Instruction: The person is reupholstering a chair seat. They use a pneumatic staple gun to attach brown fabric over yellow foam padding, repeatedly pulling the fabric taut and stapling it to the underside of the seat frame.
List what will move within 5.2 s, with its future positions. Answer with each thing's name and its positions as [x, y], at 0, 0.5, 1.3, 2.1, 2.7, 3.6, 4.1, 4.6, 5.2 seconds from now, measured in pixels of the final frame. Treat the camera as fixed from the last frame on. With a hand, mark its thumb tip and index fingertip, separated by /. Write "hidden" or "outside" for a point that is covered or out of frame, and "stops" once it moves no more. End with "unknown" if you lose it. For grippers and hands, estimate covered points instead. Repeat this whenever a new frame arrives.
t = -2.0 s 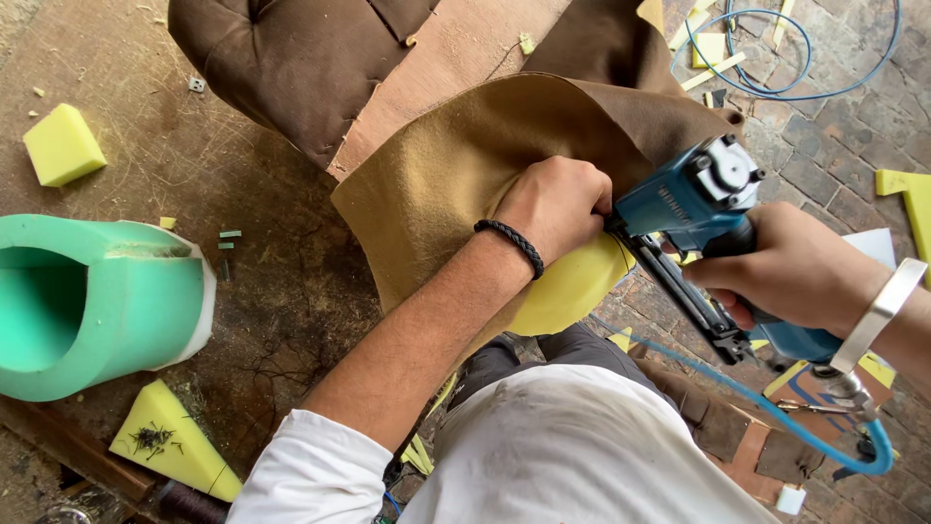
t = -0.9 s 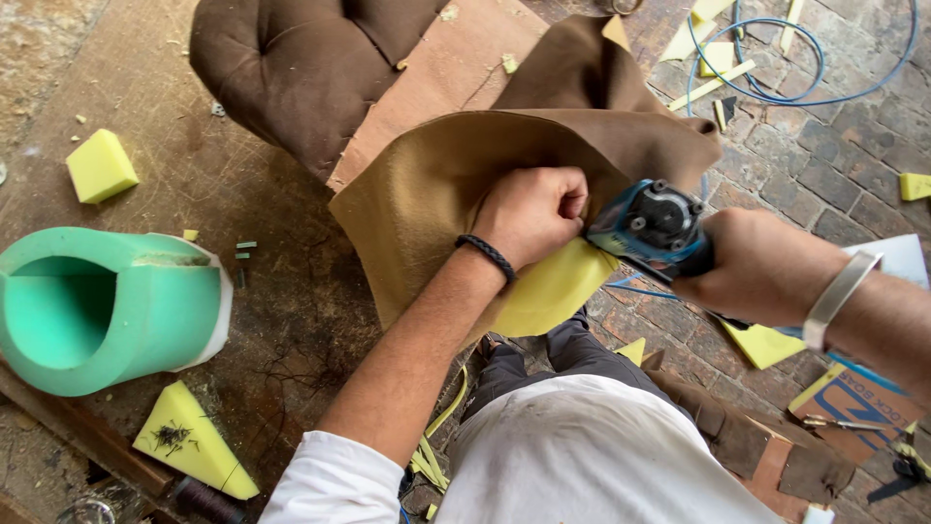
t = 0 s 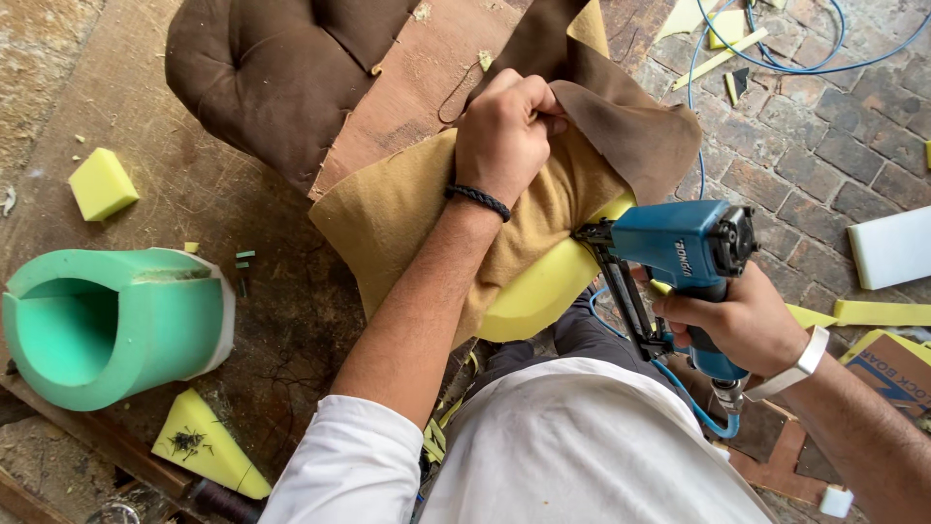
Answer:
blue pneumatic staple gun: [681, 262] [642, 244] [760, 42] outside [554, 5] stops
large brass-handled scissors: hidden hidden outside outside outside [615, 164] [566, 1] outside outside
brown fabric with tan backing: [531, 196] [533, 191] [507, 171] [440, 155] [440, 155] [440, 155] [440, 155] [448, 148] [460, 180]
dark thread: hidden hidden hidden [516, 231] [477, 247] [466, 242] hidden hidden hidden
left hand: [547, 110]/[551, 109] [560, 100]/[560, 101] [524, 112]/[516, 90] [491, 220]/[468, 234] [488, 260]/[485, 269] [465, 253]/[473, 254] [452, 332]/[411, 329] [389, 203]/[408, 182] [544, 255]/[505, 236]
right hand: [657, 309]/[642, 276] [661, 297]/[696, 301] [737, 126]/[734, 110] [557, 78]/[518, 49] outside [626, 135]/[663, 146] [602, 61]/[605, 73] [329, 17]/outside [380, 126]/[350, 110]

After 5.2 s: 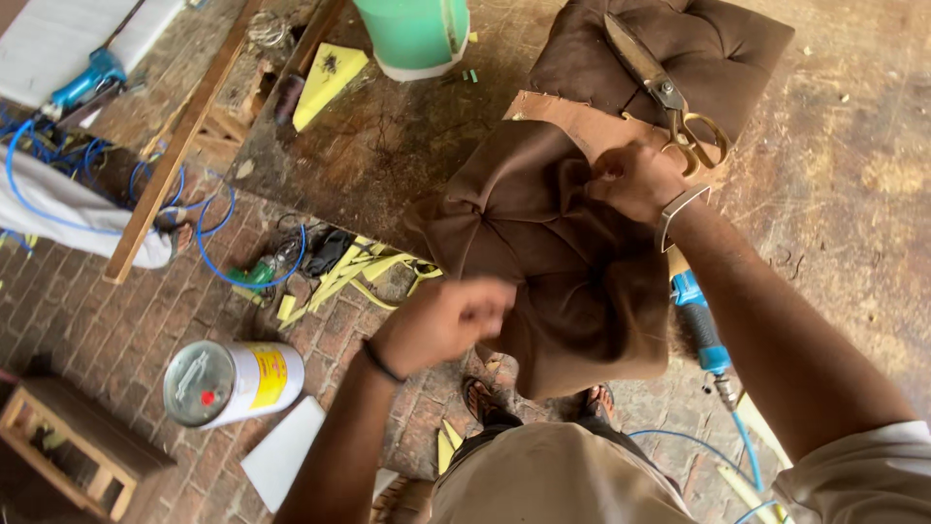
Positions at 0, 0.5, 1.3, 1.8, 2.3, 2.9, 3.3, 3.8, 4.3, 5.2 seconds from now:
blue pneumatic staple gun: [695, 313] [695, 313] [695, 313] [695, 313] [695, 313] [695, 313] [695, 313] [727, 333] [821, 439] [570, 416]
brown fabric with tan backing: [553, 262] [557, 286] [561, 276] [555, 283] [574, 294] [551, 288] [540, 299] [518, 279] stops
dark thread: hidden hidden [564, 203] [578, 203] [587, 203] [583, 236] [603, 250] [594, 244] [602, 262] [598, 285]
left hand: [495, 330]/[507, 298] [534, 247]/[539, 255] [527, 224]/[534, 219] [530, 256]/[554, 246] [575, 194]/[601, 193] [577, 230]/[576, 219] [592, 239]/[591, 236] [582, 232]/[582, 229] [591, 258]/[587, 254] [593, 286]/[580, 279]
right hand: [583, 189]/[594, 164] [586, 236]/[542, 215] [594, 114]/[599, 131] [604, 101]/[600, 124] [622, 98]/[616, 130] [573, 286]/[569, 257] [592, 372]/[590, 352] [690, 353]/[733, 344] [734, 462]/[731, 466] [511, 441]/[525, 454]

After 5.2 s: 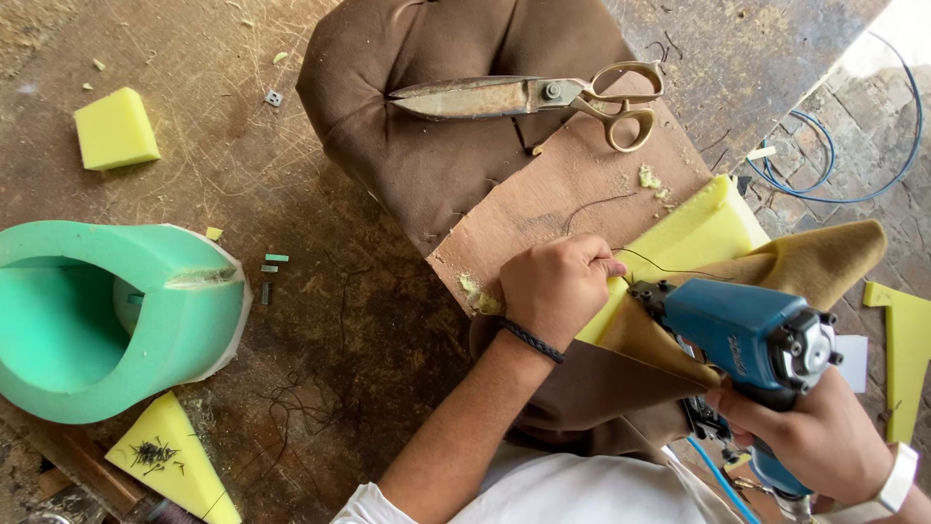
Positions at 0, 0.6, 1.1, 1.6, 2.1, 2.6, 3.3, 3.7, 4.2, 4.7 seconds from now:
blue pneumatic staple gun: [742, 346] [763, 367] [748, 360] [731, 351] [729, 347] [737, 348] [711, 303] [830, 203] [696, 64] outside
large brass-handled scissors: [545, 95] [545, 95] [545, 95] [545, 95] [545, 95] [545, 95] [545, 95] [545, 95] [545, 95] [499, 52]
dark thread: [626, 252] [626, 256] [627, 258] [624, 253] [620, 238] [572, 229] [573, 210] [497, 215] [433, 210] [527, 229]
left hand: [625, 258]/[606, 265] [625, 265]/[609, 273] [620, 265]/[603, 278] [622, 263]/[604, 275] [616, 258]/[600, 270] [622, 262]/[603, 272] [622, 254]/[599, 258] [604, 241]/[584, 239] [516, 244]/[507, 243] [501, 208]/[498, 217]
right hand: [717, 402]/[728, 391] [724, 426]/[736, 402] [717, 419]/[734, 402] [713, 415]/[711, 375] [712, 405]/[713, 380] [711, 404]/[719, 387] [700, 355]/[714, 353] [781, 244]/[782, 206] [629, 106]/[615, 56] [500, 92]/[492, 65]

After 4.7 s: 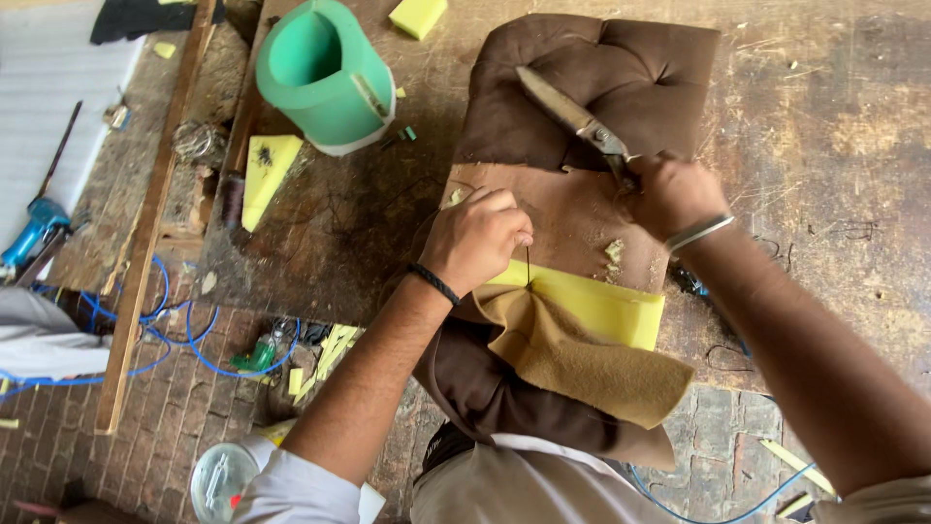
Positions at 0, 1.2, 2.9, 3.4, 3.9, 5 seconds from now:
large brass-handled scissors: [599, 138] [601, 216] hidden hidden hidden [574, 216]
left hand: [527, 233]/[519, 236] [514, 178]/[510, 179] outside unknown
right hand: [619, 193]/[634, 175] [641, 275]/[676, 261] [234, 178]/[243, 153] unknown

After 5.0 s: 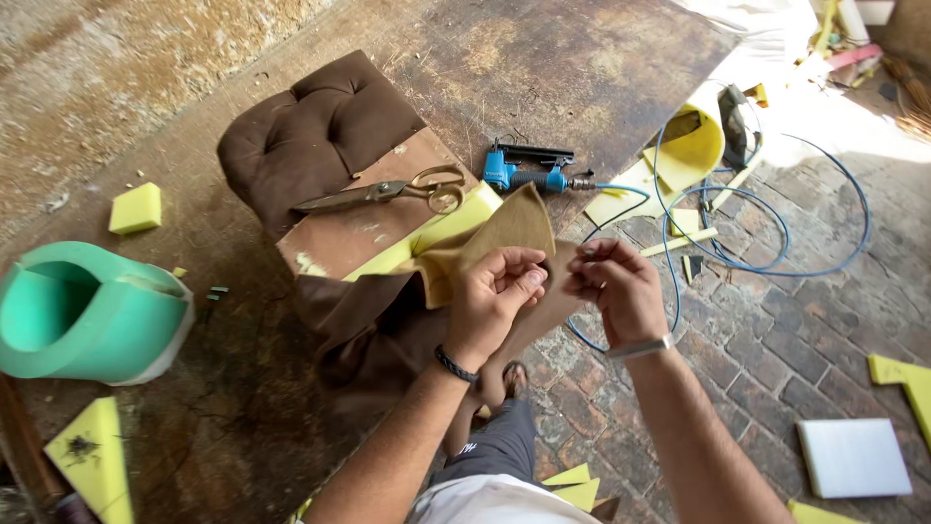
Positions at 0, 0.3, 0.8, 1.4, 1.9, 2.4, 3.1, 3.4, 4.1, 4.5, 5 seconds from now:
blue pneumatic staple gun: [524, 169] [524, 169] [491, 150] [535, 42] [538, 23] [534, 52] [532, 39] [527, 48] [518, 50] [510, 50] [501, 45]
small black hex key: [553, 265] [535, 219] [534, 130] [532, 44] [539, 29] [544, 27] hidden hidden [555, 39] [532, 51] [509, 63]
left hand: [536, 278]/[537, 261] [548, 220]/[546, 210] [524, 181]/[504, 188] [535, 112]/[534, 117] [541, 106]/[536, 119] [537, 122]/[534, 137] [540, 113]/[533, 123] [533, 113]/[526, 122] [527, 111]/[517, 112] [521, 113]/[515, 117] [513, 100]/[505, 108]
right hand: [592, 266]/[586, 257] [568, 208]/[557, 206] [504, 200]/[509, 185] [549, 41]/[536, 47] [545, 27]/[535, 27] [549, 19]/[545, 14] [544, 23]/[534, 26] [533, 33]/[527, 38] [557, 44]/[539, 39] [561, 37]/[558, 36] [524, 40]/[526, 49]

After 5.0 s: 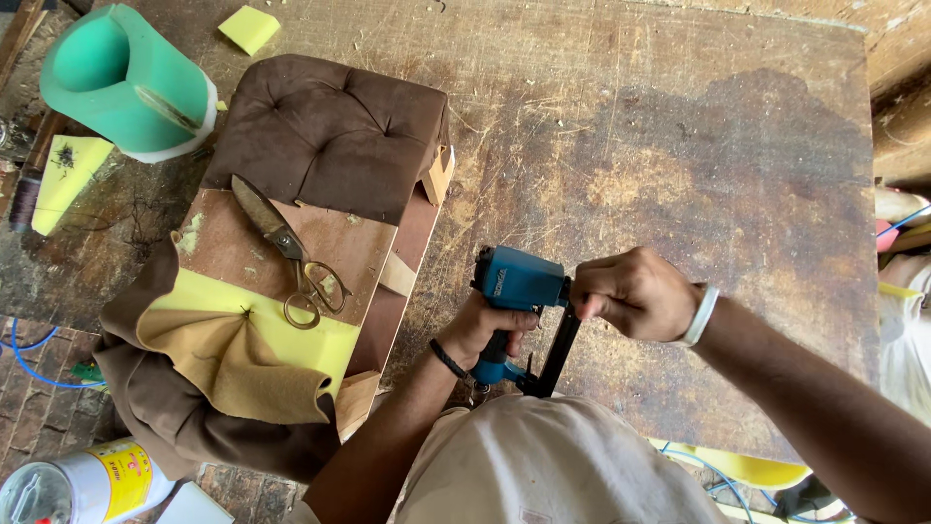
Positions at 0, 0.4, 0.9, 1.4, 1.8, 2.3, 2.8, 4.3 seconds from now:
blue pneumatic staple gun: [519, 295] [533, 283] [559, 322] [562, 351] [570, 361] [570, 371] [574, 366] [585, 373]
small black hex key: [588, 275] [582, 256] [592, 282] [589, 305] [593, 310] [599, 318] [586, 305] [598, 321]
left hand: [533, 316]/[532, 307] [529, 295]/[518, 296] [547, 343]/[539, 312] [566, 329]/[535, 323] [574, 347]/[537, 349] [569, 335]/[535, 341] [553, 323]/[540, 334] [564, 336]/[535, 344]
right hand: [574, 302]/[577, 305] [593, 252]/[582, 260] [562, 302]/[594, 298] [562, 344]/[593, 293] [560, 365]/[596, 339] [585, 341]/[602, 313] [594, 310]/[592, 302] [604, 319]/[595, 314]

